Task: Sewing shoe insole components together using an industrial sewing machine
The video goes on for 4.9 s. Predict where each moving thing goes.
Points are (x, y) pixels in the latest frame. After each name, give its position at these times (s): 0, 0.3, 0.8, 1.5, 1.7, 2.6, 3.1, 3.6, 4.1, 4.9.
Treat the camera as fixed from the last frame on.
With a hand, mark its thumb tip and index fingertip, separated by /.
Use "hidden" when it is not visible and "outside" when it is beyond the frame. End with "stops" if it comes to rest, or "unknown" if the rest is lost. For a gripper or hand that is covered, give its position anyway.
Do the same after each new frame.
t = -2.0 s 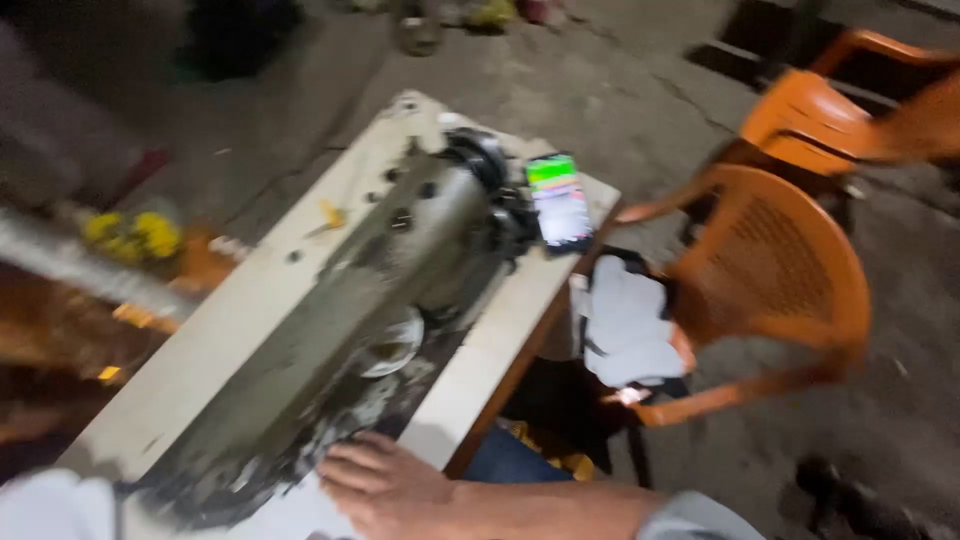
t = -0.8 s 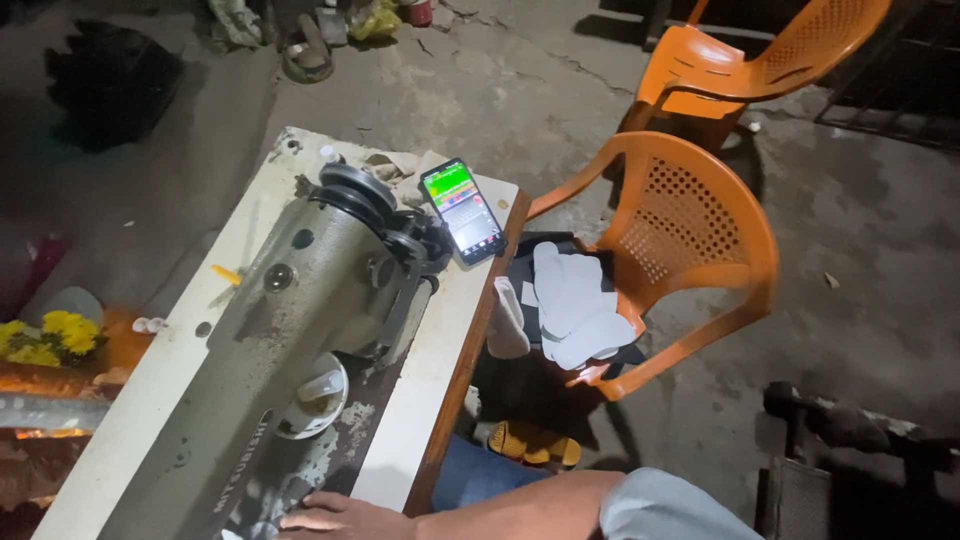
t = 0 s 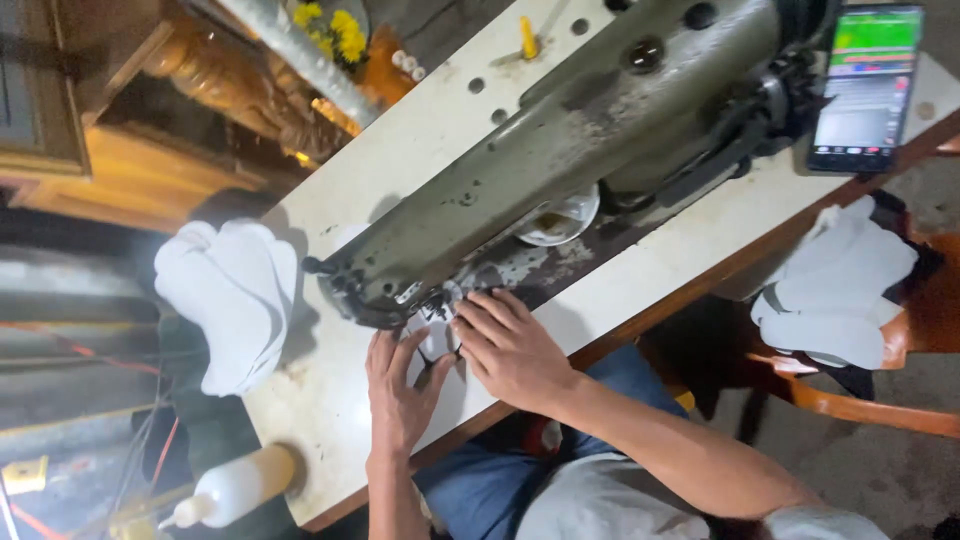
white shoe insole: (408, 293) (409, 301) (370, 251) hidden hidden (406, 401) (293, 369) (227, 314) stops
white shoe insole: hidden hidden hidden hidden hidden hidden (706, 397) (595, 417) (467, 449) (490, 432)
left hand: (451, 357)/(429, 330) (449, 350)/(424, 327) (437, 342)/(413, 320) (421, 327)/(399, 343) (424, 339)/(411, 345) (485, 410)/(440, 372) (299, 439)/(312, 424) (352, 398)/(326, 384) (443, 434)/(446, 418) (259, 500)/(216, 526)
right hand: (460, 349)/(453, 322) (457, 347)/(450, 327) (501, 411)/(489, 398) (762, 311)/(769, 298) (739, 338)/(761, 309) (765, 345)/(763, 325) (687, 350)/(692, 332) (625, 348)/(623, 327) (480, 369)/(446, 353) (463, 397)/(443, 386)

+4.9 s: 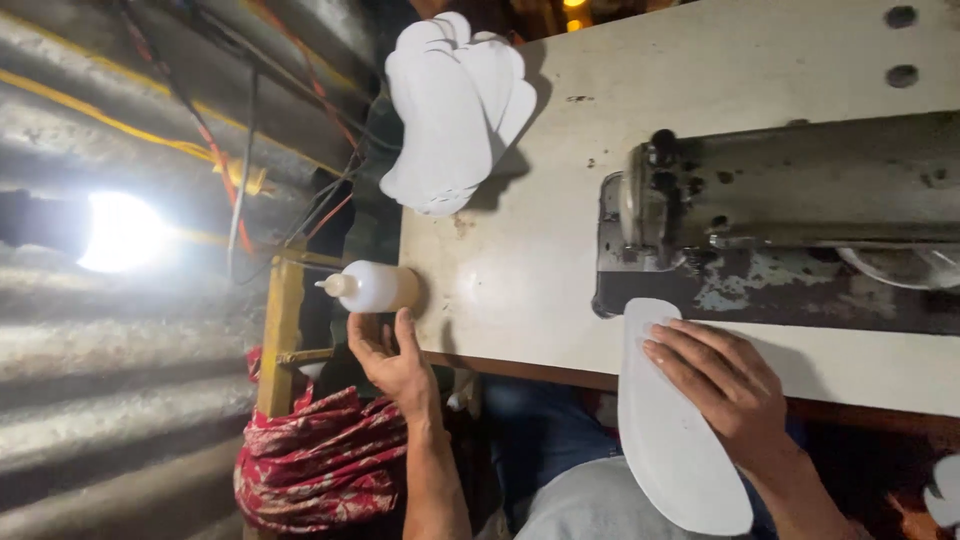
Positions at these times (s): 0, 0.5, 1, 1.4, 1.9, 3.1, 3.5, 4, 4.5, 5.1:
white shoe insole: (672, 420) (678, 415) (678, 413) (693, 417) (695, 416) (692, 415) (681, 411) (670, 406) (670, 408) (655, 416)
plastic squeeze bottle of oil: (372, 287) (385, 278) (528, 291) (581, 272) (585, 271) (589, 273) (548, 293) (384, 279) (375, 282) (375, 282)
left hand: (400, 316)/(356, 310) (422, 282)/(362, 282) (546, 319)/(520, 263) (589, 297)/(590, 240) (596, 291)/(593, 240) (612, 292)/(598, 251) (574, 326)/(539, 262) (418, 290)/(361, 283) (405, 300)/(351, 302) (428, 442)/(447, 440)
right hand: (660, 367)/(646, 343) (678, 366)/(665, 341) (692, 369)/(675, 341) (707, 368)/(684, 342) (707, 367)/(686, 342) (700, 361)/(683, 339) (689, 371)/(674, 338) (675, 360)/(658, 339) (673, 358)/(656, 339) (645, 351)/(635, 347)

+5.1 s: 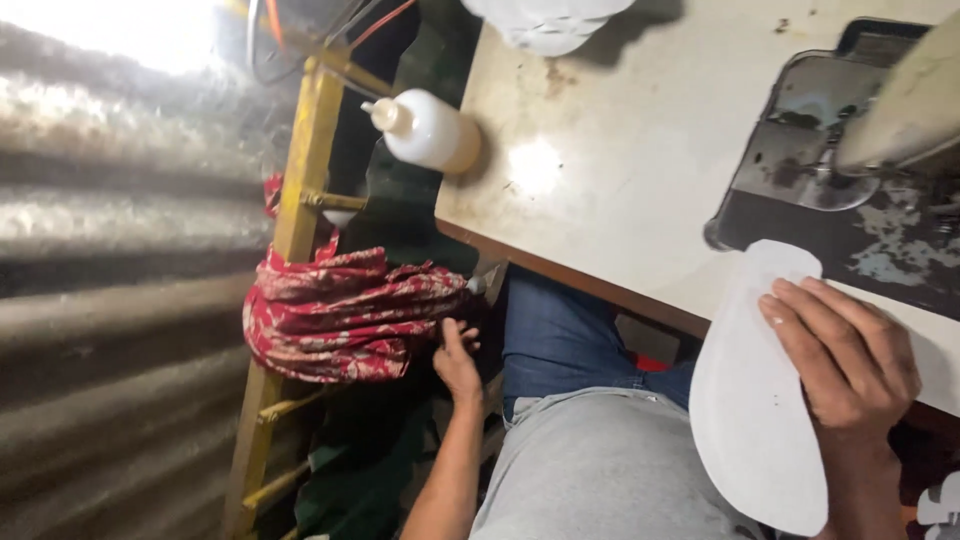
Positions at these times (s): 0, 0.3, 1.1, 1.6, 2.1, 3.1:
white shoe insole: (758, 390) (763, 389) (767, 390) (765, 388) (781, 374) (785, 319)
left hand: (448, 324)/(466, 325) (433, 310)/(444, 311) (436, 313)/(437, 319) (470, 310)/(478, 312) (558, 330)/(561, 320) (762, 272)/(825, 237)
right hand: (775, 312)/(761, 303) (785, 322)/(768, 301) (787, 299)/(769, 299) (781, 298)/(767, 299) (788, 309)/(782, 290) (824, 291)/(835, 259)

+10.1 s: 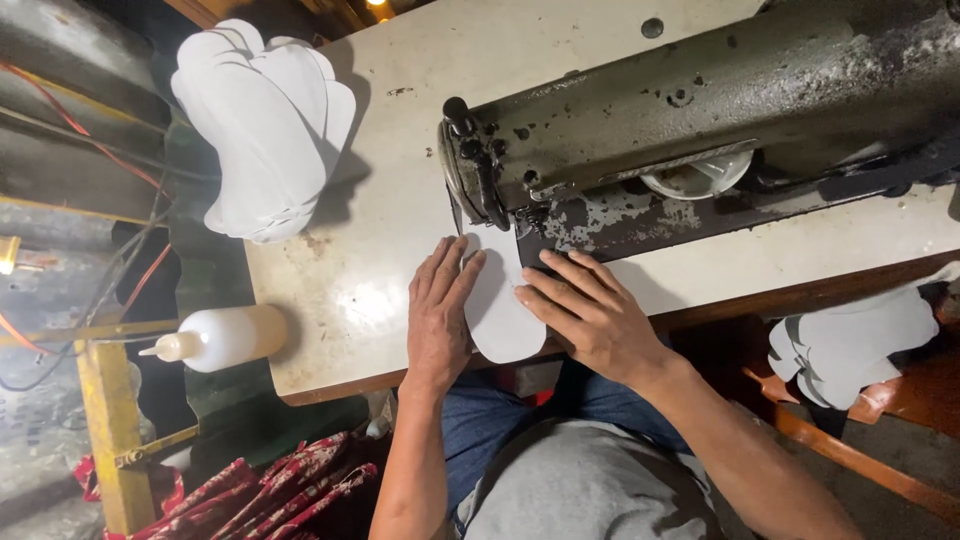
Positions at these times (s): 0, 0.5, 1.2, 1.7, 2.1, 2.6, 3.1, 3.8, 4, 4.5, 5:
white shoe insole: (492, 273) (493, 259) (496, 254) (493, 226) (491, 189) (469, 172) (442, 192) (437, 259) (439, 267) (481, 289) (505, 295)
left hand: (463, 288)/(484, 253) (476, 289)/(485, 261) (511, 300)/(475, 237) (494, 278)/(479, 210) (486, 262)/(478, 199) (485, 254)/(471, 200) (485, 259)/(466, 215) (503, 281)/(483, 240) (501, 281)/(486, 242) (507, 308)/(500, 264) (521, 324)/(513, 276)
right hand: (543, 308)/(516, 290) (545, 303)/(517, 279) (535, 300)/(517, 267) (514, 293)/(515, 254) (516, 294)/(517, 255) (513, 293)/(517, 249) (514, 292)/(519, 248) (515, 294)/(521, 252) (516, 294)/(522, 253) (524, 294)/(524, 245) (532, 289)/(532, 244)

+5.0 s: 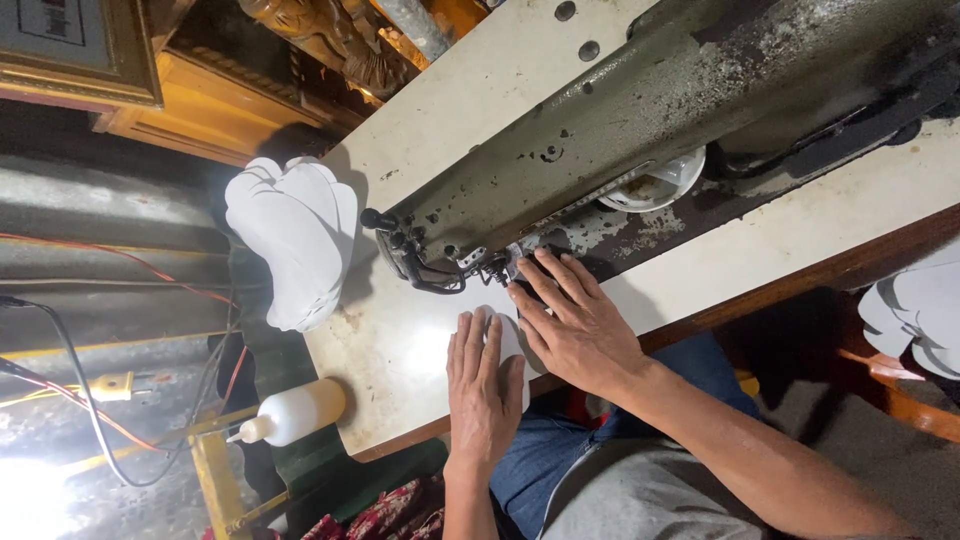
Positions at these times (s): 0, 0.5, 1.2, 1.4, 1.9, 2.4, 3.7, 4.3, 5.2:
white shoe insole: (495, 336) (500, 324) (491, 308) (486, 302) (478, 286) (472, 280) (437, 223) (413, 249) (468, 329)
left hand: (518, 360)/(498, 318) (522, 370)/(506, 327) (516, 344)/(479, 292) (515, 338)/(478, 286) (511, 324)/(471, 262) (505, 317)/(467, 255) (473, 282)/(463, 253) (474, 293)/(466, 267) (497, 356)/(487, 317)
right hand: (521, 325)/(510, 285) (524, 321)/(511, 285) (520, 316)/(508, 293) (518, 318)/(506, 294) (511, 319)/(504, 293) (506, 327)/(502, 291) (502, 326)/(497, 287) (497, 323)/(496, 285) (514, 318)/(508, 284)

